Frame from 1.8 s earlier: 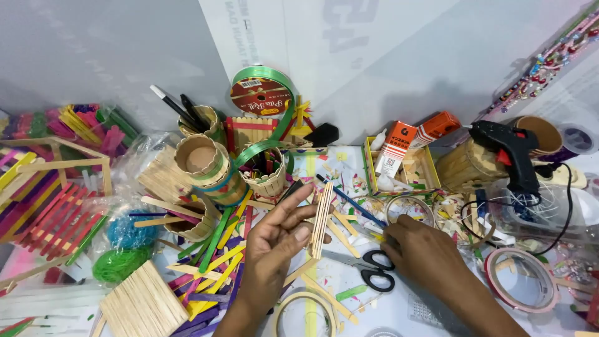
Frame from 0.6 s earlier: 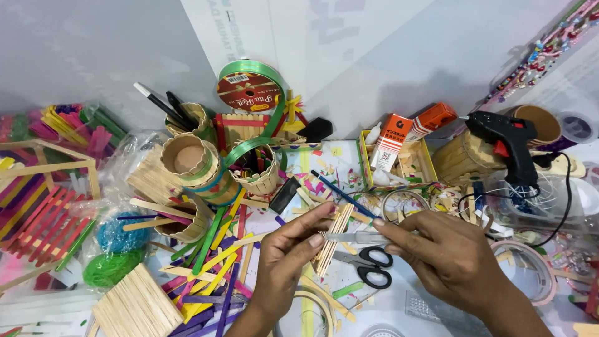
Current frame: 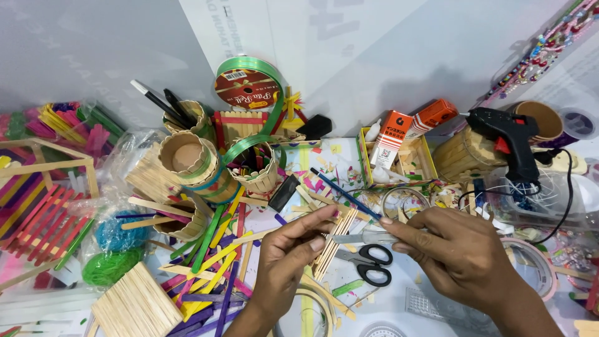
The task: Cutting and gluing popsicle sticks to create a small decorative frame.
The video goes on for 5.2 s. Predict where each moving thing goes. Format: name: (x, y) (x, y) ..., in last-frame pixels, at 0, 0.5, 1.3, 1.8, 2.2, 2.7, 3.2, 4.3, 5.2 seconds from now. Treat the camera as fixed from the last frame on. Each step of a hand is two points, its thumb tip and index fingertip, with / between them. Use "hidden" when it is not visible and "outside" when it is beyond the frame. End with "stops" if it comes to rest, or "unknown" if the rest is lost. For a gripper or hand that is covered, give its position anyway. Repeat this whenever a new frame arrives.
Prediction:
rectangular popsicle stick frame: (334, 242) (336, 248) (337, 253) (325, 247) (322, 248) (321, 249) (319, 241) (333, 244) (337, 244)
clear and yellow utility knife: (393, 238) (399, 234) (410, 228) (437, 202) (418, 211) (408, 217) (405, 219) (388, 241) (393, 241)
left hand: (320, 242)/(332, 207) (322, 247)/(334, 211) (324, 251)/(337, 217) (301, 244)/(327, 216) (287, 234)/(318, 212) (284, 229)/(310, 209) (310, 239)/(313, 205) (335, 253)/(326, 214) (339, 254)/(330, 217)
right hand: (403, 242)/(384, 220) (407, 239)/(392, 218) (416, 234)/(405, 211) (442, 215)/(440, 185) (423, 224)/(421, 196) (413, 230)/(407, 202) (403, 230)/(398, 204) (395, 247)/(385, 224) (401, 248)/(393, 227)

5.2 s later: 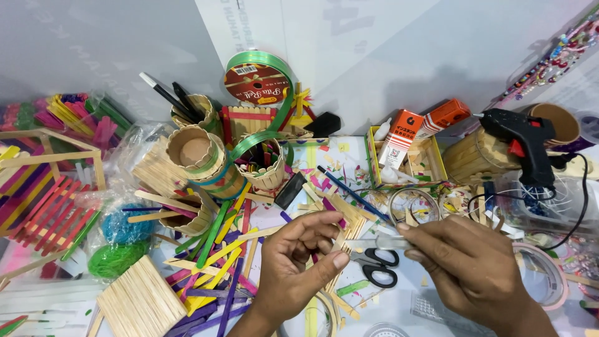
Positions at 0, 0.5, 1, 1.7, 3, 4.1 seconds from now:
rectangular popsicle stick frame: (344, 245) (345, 246) (347, 247) (327, 241) (347, 259) (349, 257)
clear and yellow utility knife: (402, 243) (404, 242) (422, 216) (396, 221) (430, 233) (422, 226)
left hand: (347, 256)/(338, 217) (346, 256)/(337, 216) (346, 258)/(341, 218) (300, 226)/(322, 203) (320, 212)/(339, 238) (330, 219)/(339, 247)
right hand: (411, 251)/(403, 229) (409, 249)/(402, 229) (429, 224)/(427, 202) (402, 226)/(391, 213) (393, 253)/(389, 239) (390, 242)/(388, 230)

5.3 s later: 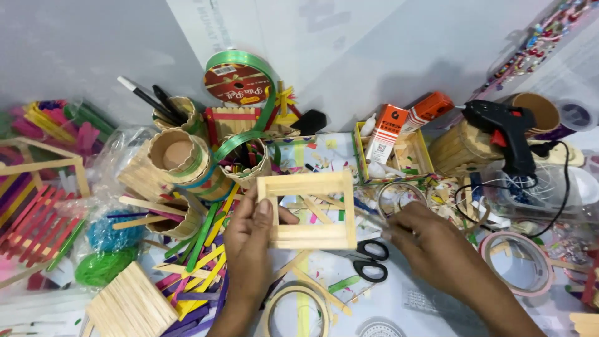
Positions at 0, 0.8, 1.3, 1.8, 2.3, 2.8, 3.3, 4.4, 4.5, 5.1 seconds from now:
rectangular popsicle stick frame: (307, 210) (277, 197) (275, 194) (273, 192) (256, 191) (249, 191) (269, 203) (319, 232) (319, 232) (324, 237)
clear and yellow utility knife: (386, 225) (406, 256) (406, 256) (406, 256) (406, 256) (406, 256) hidden hidden hidden hidden
black-handled scissors: (356, 256) (333, 251) (336, 255) (341, 269) stops
plain wooden popsicle stick: (316, 210) (316, 210) (316, 210) (316, 210) (316, 210) (311, 215) (329, 223) (288, 218) (286, 218) (298, 217)
left hand: (266, 202)/(270, 177) (224, 203)/(250, 173) (225, 202)/(249, 173) (223, 207)/(241, 174) (200, 211)/(220, 177) (191, 211)/(213, 175) (213, 204)/(238, 178) (282, 208)/(307, 194) (281, 208)/(308, 196) (287, 211)/(313, 197)
right hand: (387, 232)/(387, 235) (329, 275)/(332, 272) (332, 293)/(339, 291) (303, 260)/(293, 257) (335, 213)/(334, 206) (329, 222)/(338, 228) (345, 226)/(342, 228) (329, 217)/(324, 197) (329, 218)/(325, 196) (324, 217)/(319, 201)

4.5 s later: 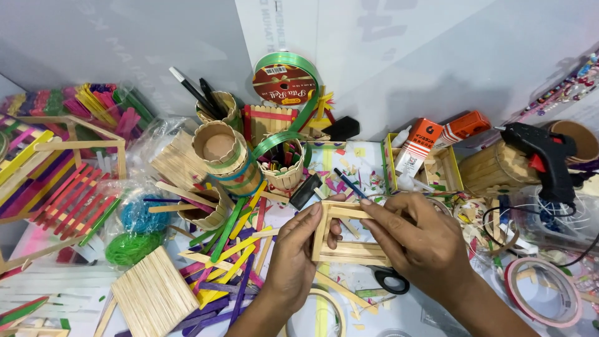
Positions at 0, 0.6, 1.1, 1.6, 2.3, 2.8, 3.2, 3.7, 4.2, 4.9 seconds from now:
rectangular popsicle stick frame: (354, 234) (359, 239) (359, 238) (358, 238) (359, 238) (367, 237) (365, 234) (353, 239) stops
plain wooden popsicle stick: (358, 212) (362, 213) (362, 212) (362, 212) (364, 213) (373, 227) (369, 221) (357, 219) (357, 220) (357, 215)
left hand: (317, 207)/(343, 198) (323, 210)/(348, 199) (324, 210)/(348, 202) (325, 210)/(348, 201) (327, 214)/(351, 204) (335, 236)/(356, 216) (334, 236)/(356, 206) (328, 222)/(349, 208) (330, 222)/(348, 209) (323, 216)/(345, 204)
right hand: (366, 221)/(366, 199) (361, 219)/(360, 203) (360, 218)/(360, 202) (360, 217)/(360, 201) (363, 221)/(362, 202) (376, 232)/(374, 216) (376, 228)/(376, 210) (368, 225)/(367, 206) (366, 224)/(366, 205) (365, 221)/(361, 201)

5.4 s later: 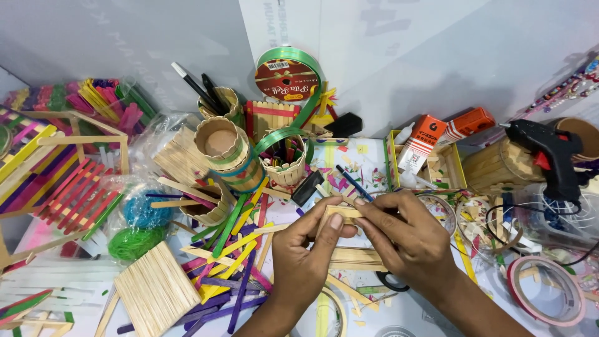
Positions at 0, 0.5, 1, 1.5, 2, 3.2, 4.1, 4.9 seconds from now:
rectangular popsicle stick frame: (356, 238) (356, 239) (356, 239) (348, 231) (354, 234) (375, 232) (374, 241) (371, 242)
plain wooden popsicle stick: (358, 213) (357, 214) (356, 217) (350, 206) (355, 208) (376, 208) (376, 220) (374, 217)
left hand: (339, 219)/(343, 198) (324, 215)/(343, 203) (330, 215)/(343, 203) (310, 202)/(323, 193) (313, 202)/(327, 196) (332, 214)/(339, 202) (332, 229)/(328, 206) (328, 224)/(328, 217)
right hand: (364, 219)/(359, 199) (364, 221)/(360, 202) (363, 222)/(358, 200) (383, 210)/(390, 180) (399, 211)/(394, 197) (426, 207)/(417, 197) (430, 217)/(421, 206) (422, 212)/(412, 205)

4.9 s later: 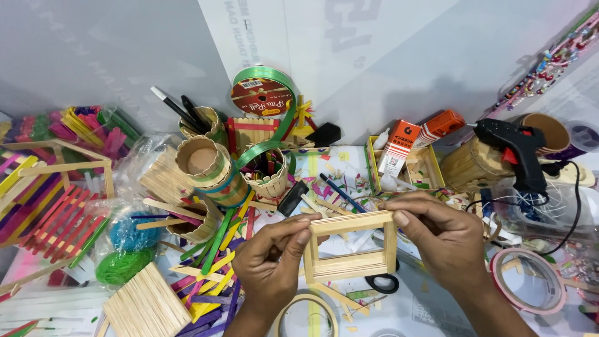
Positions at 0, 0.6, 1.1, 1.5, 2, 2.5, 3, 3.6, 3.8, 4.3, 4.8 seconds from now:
rectangular popsicle stick frame: (350, 247) (350, 246) (350, 246) (342, 246) (312, 228) (320, 234) (322, 242) (317, 239) stops
plain wooden popsicle stick: (351, 223) (349, 220) (349, 220) (340, 217) (308, 199) (316, 205) (321, 213) (315, 211) stops
small white glue bottle: (394, 184) (394, 184) (394, 184) (394, 184) (394, 184) (394, 184) (396, 175) (403, 207) (405, 209) stops
left hand: (306, 233)/(306, 226) (306, 227)/(305, 215) (305, 226)/(305, 219) (305, 220)/(303, 211) (272, 205)/(266, 195) (278, 208)/(274, 200) (284, 211)/(285, 205) (282, 210)/(281, 204) stops
right hand: (397, 215)/(388, 208) (393, 212)/(385, 202) (391, 211)/(384, 202) (381, 207)/(370, 198) (400, 224)/(393, 218) (390, 199)/(393, 170) (390, 181)/(401, 191) (401, 220)/(393, 198) (407, 222)/(402, 201) stops

